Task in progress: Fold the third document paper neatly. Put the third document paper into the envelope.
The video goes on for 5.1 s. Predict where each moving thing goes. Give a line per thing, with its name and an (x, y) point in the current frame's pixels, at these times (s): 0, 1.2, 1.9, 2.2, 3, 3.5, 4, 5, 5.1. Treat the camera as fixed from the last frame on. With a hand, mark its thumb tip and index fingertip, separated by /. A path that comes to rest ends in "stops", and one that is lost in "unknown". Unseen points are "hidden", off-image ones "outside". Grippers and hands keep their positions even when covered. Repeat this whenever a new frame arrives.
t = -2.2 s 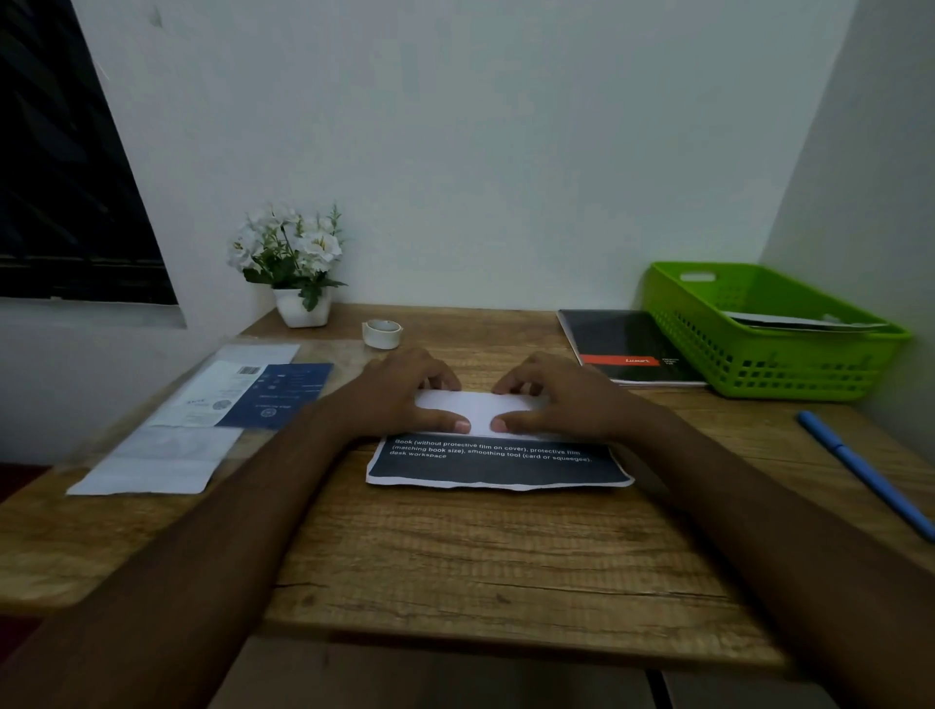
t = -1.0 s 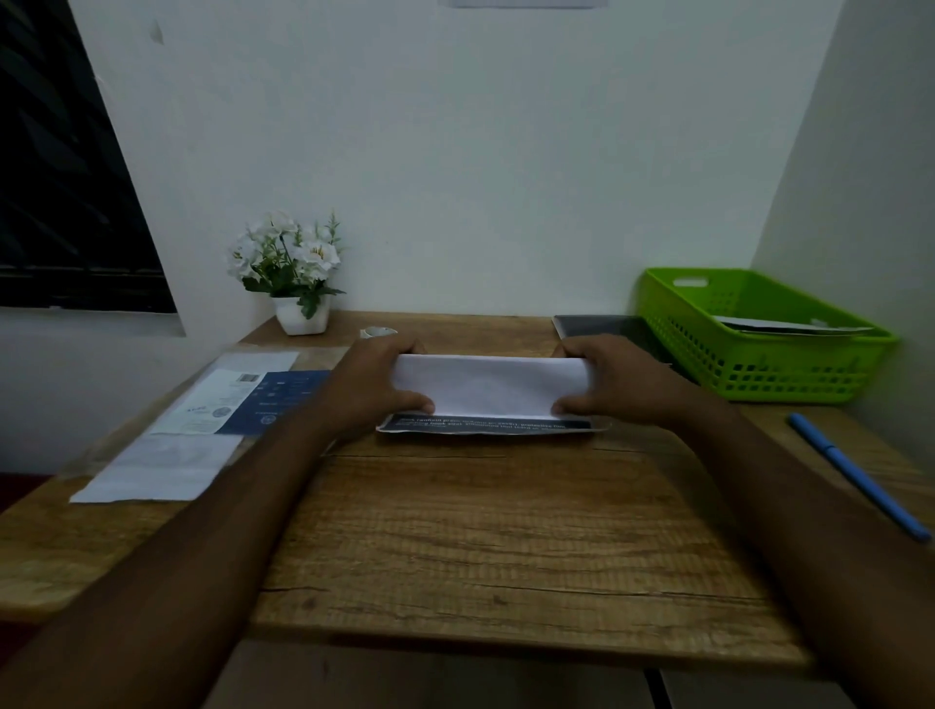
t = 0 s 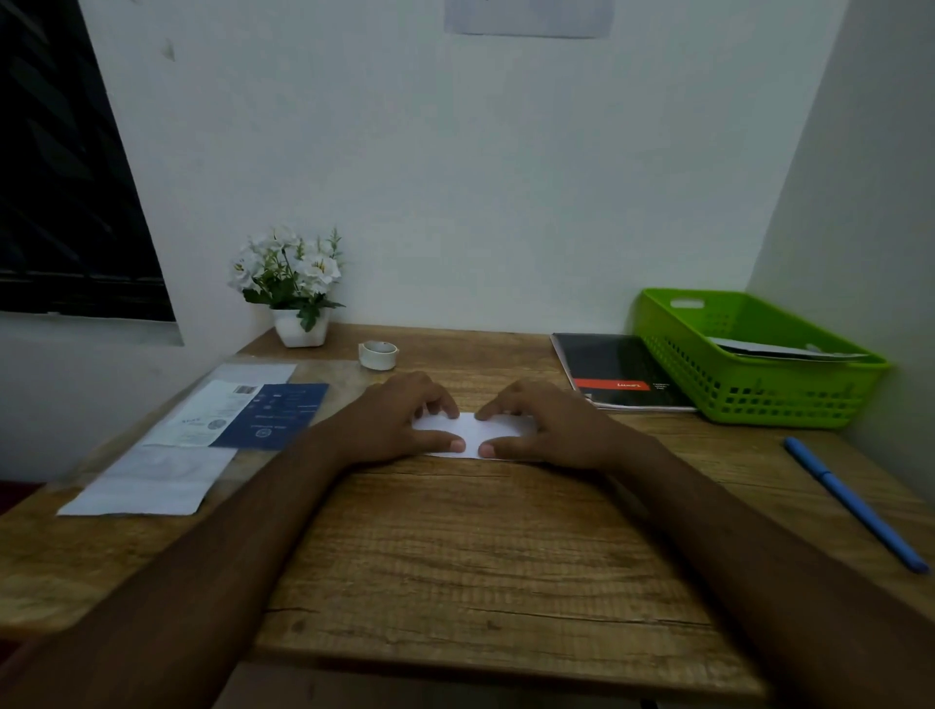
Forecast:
white document with dark printed panel: (476, 436) (495, 436) (502, 442) stops
long white envelope: (178, 446) (178, 446) (178, 446) (188, 440) (170, 500) (195, 482) (334, 415) (411, 388) (408, 382)
left hand: (462, 445)/(459, 416) (440, 439)/(424, 413) (326, 449)/(322, 441) (179, 476)/(185, 447) (173, 465)/(171, 443) (171, 475)/(165, 452) (240, 434)/(264, 437) (460, 394)/(438, 329) (489, 413)/(463, 320)
right hand: (484, 445)/(478, 418) (535, 407)/(535, 414) (452, 407)/(443, 419) (207, 504)/(198, 475) (89, 619)/(130, 536) (117, 560)/(147, 539) (462, 380)/(451, 371) (508, 391)/(524, 338) (508, 381)/(526, 329)

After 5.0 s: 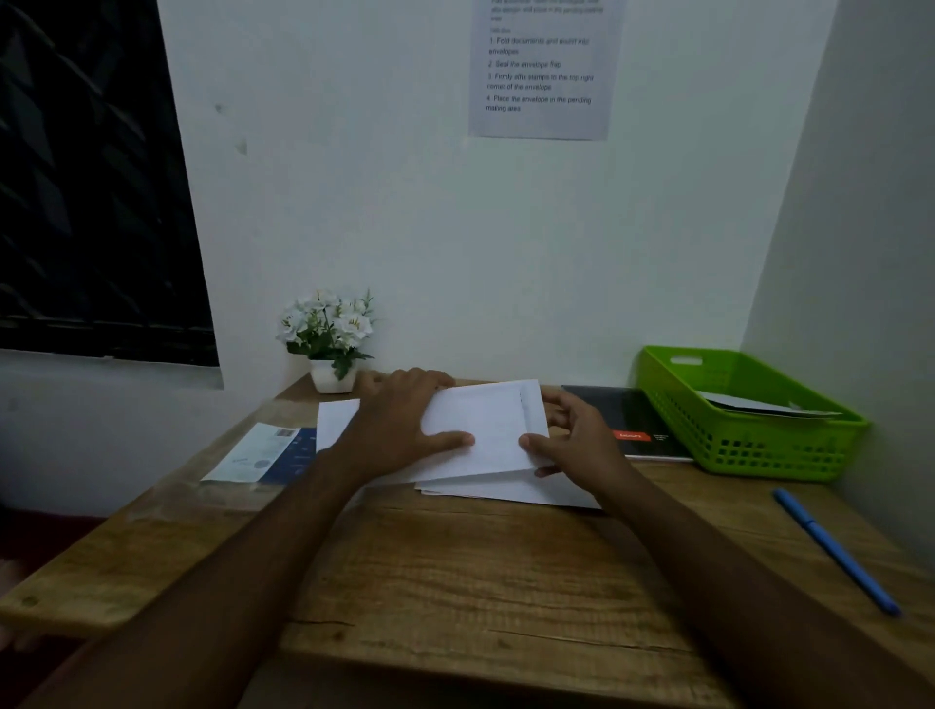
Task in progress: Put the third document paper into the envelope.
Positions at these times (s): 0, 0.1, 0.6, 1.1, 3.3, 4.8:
white document with dark printed panel: (514, 488) (514, 488) (514, 488) (514, 488) (514, 488) (578, 371)
long white envelope: (432, 434) (429, 429) (438, 425) (433, 424) (457, 431) (378, 421)
left hand: (477, 442)/(458, 383) (502, 458)/(480, 375) (513, 455)/(504, 379) (505, 460)/(491, 375) (520, 474)/(519, 385) (448, 442)/(439, 371)
right hand: (519, 439)/(534, 392) (519, 431)/(536, 384) (530, 429)/(546, 374) (545, 410)/(533, 400) (531, 438)/(529, 420) (628, 375)/(632, 368)

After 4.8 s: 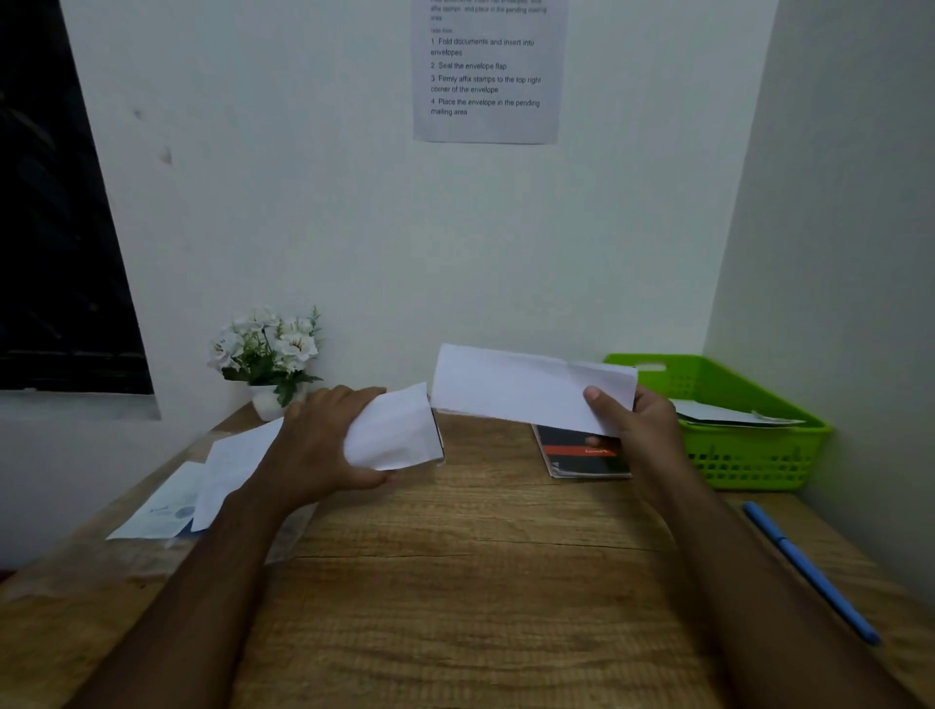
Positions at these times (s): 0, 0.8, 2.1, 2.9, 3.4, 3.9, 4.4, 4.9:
white document with dark printed panel: (533, 389) (493, 436) (503, 448) hidden hidden hidden hidden hidden
long white envelope: (318, 453) (364, 461) (381, 463) (387, 462) (387, 464) (386, 472) (390, 468) (400, 418)
left hand: (395, 475)/(386, 394) (435, 494)/(429, 404) (449, 498)/(445, 407) (455, 502)/(449, 402) (455, 507)/(449, 407) (467, 517)/(464, 407) (472, 512)/(465, 408) (487, 479)/(445, 368)
right hand: (587, 389)/(591, 382) (534, 414)/(535, 406) (509, 441)/(512, 445) (521, 409)/(496, 430) (508, 432)/(492, 433) (503, 433)/(492, 437) (492, 450)/(485, 447) (497, 457)/(493, 413)

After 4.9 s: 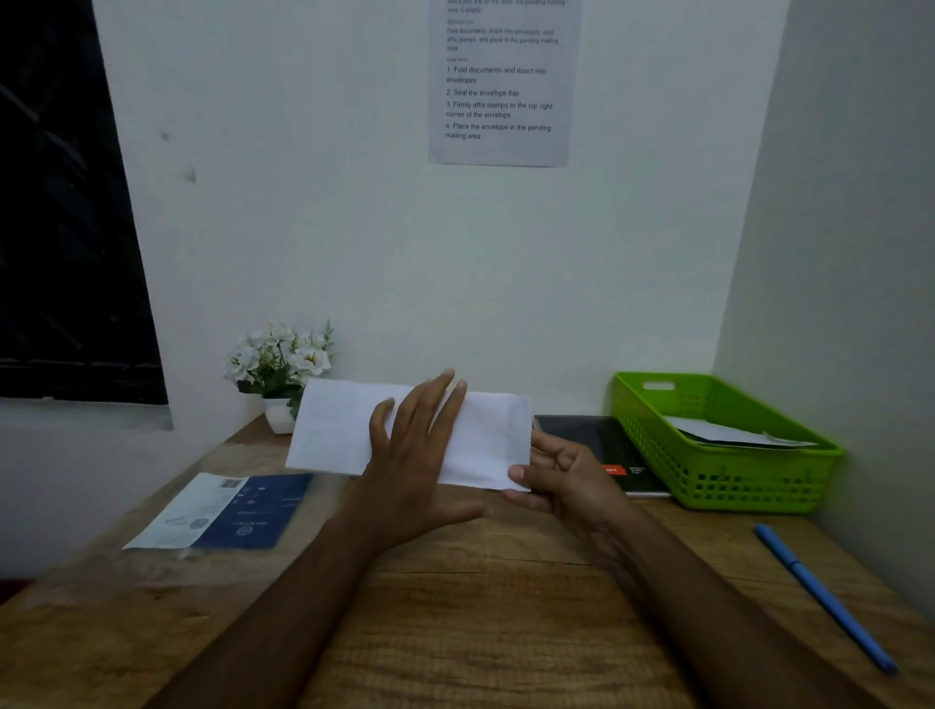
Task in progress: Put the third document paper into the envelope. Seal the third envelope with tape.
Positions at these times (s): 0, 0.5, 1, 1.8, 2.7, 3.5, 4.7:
long white envelope: (412, 434) (461, 377) (476, 390) (490, 505) (491, 551) (479, 549) (479, 549)
small white tape roll: (359, 441) (359, 441) (359, 441) (359, 441) (359, 441) (352, 447) (436, 468)
left hand: (499, 497)/(458, 386) (512, 454)/(484, 396) (423, 420)/(423, 404) (392, 480)/(389, 482) (400, 503)/(403, 499) (327, 460)/(331, 468) (450, 488)/(453, 445)
right hand: (509, 475)/(505, 431) (500, 467)/(488, 404) (544, 428)/(537, 391) (583, 482)/(574, 453) (532, 469)/(532, 464) (358, 452)/(363, 431) (445, 479)/(443, 450)

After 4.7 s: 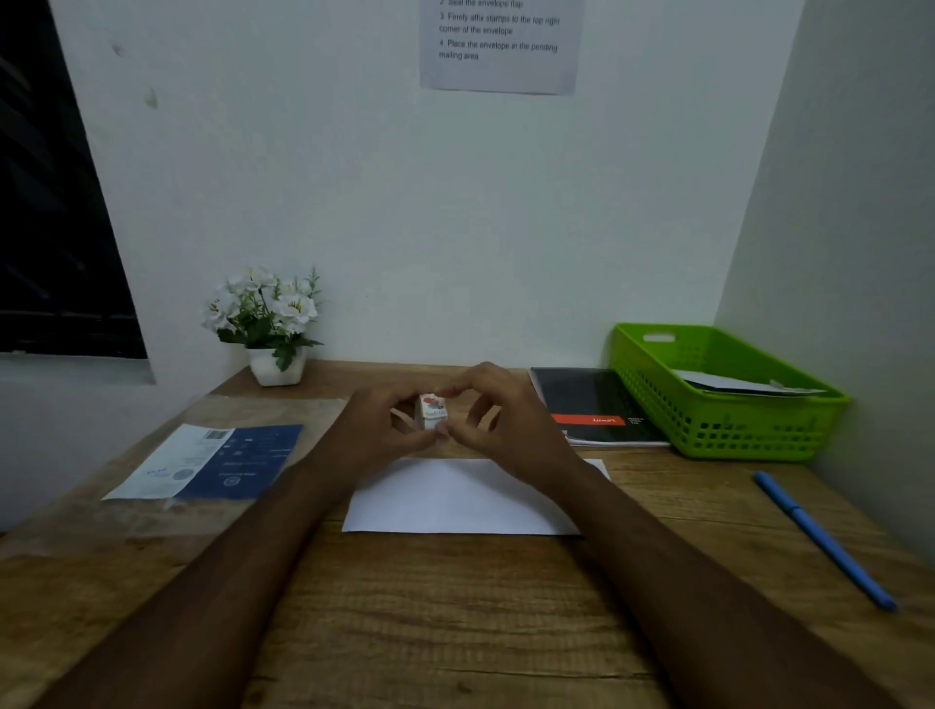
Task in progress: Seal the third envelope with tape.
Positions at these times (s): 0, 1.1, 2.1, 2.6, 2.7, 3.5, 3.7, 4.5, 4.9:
small white tape roll: (432, 411) (435, 420) (442, 403) (448, 394) (449, 395) (365, 383) (327, 373) (350, 394) (347, 395)
small stamp with red print: (432, 401) (439, 402) (451, 382) (456, 372) (459, 371) (512, 356) (498, 361) (488, 373) (479, 399)
left hand: (446, 435)/(449, 391) (438, 453)/(449, 396) (449, 440)/(447, 379) (454, 428)/(447, 372) (455, 428)/(448, 372) (388, 400)/(352, 356) (352, 382)/(318, 354) (359, 410)/(359, 368) (477, 397)/(476, 387)
right hand: (441, 426)/(439, 396) (454, 401)/(447, 406) (464, 384)/(447, 394) (469, 373)/(455, 384) (473, 370)/(455, 378) (520, 361)/(511, 356) (506, 370)/(502, 359) (500, 365)/(496, 366) (478, 388)/(478, 381)

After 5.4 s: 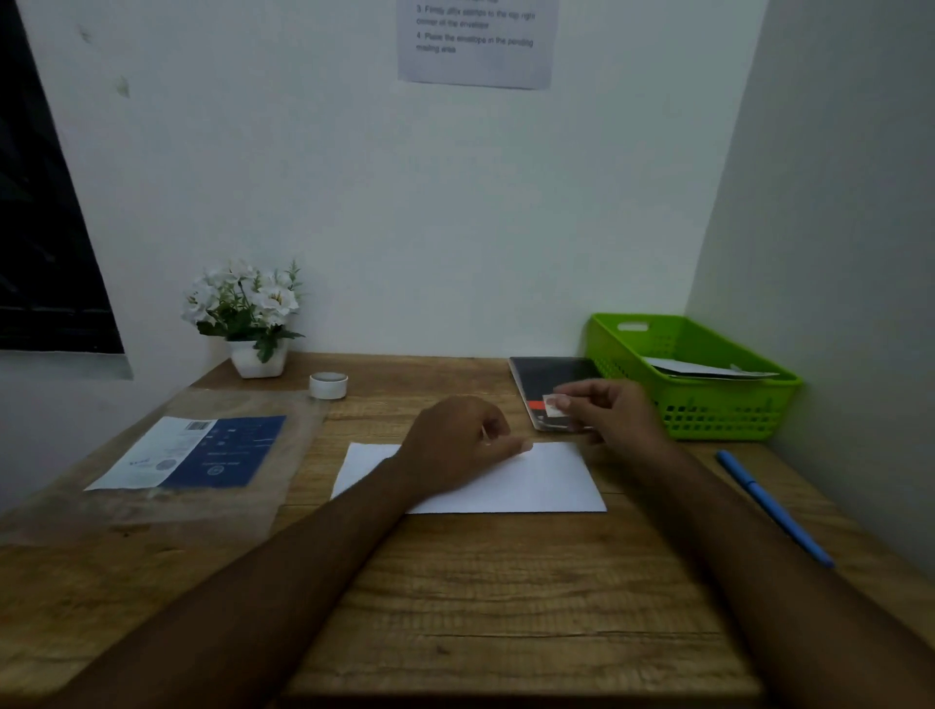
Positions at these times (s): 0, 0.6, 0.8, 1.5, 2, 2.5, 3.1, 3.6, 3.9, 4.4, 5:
long white envelope: (467, 479) (467, 486) (463, 477) (463, 484) (463, 485) (463, 485) (460, 484) (450, 481) stops
small stamp with red print: (555, 405) (583, 410) (575, 420) (554, 419) (552, 421) (553, 418) (549, 416) (543, 418) (543, 419) (551, 422) (550, 428)
left hand: (534, 444)/(512, 440) (557, 442)/(550, 432) (544, 416)/(541, 416) (540, 408)/(548, 407) (539, 408)/(548, 410) (552, 407)/(552, 415) (546, 409)/(547, 417) (531, 406)/(536, 420) (531, 408)/(534, 417) (539, 409)/(545, 415) (536, 418)/(547, 417)
right hand: (561, 402)/(558, 398) (583, 408)/(583, 401) (572, 416)/(570, 415) (555, 422)/(561, 424) (552, 424)/(562, 427) (551, 420)/(569, 431) (550, 415)/(550, 423) (549, 443)/(544, 418) (545, 428)/(537, 420) (541, 447)/(543, 420) (547, 440)/(546, 440)

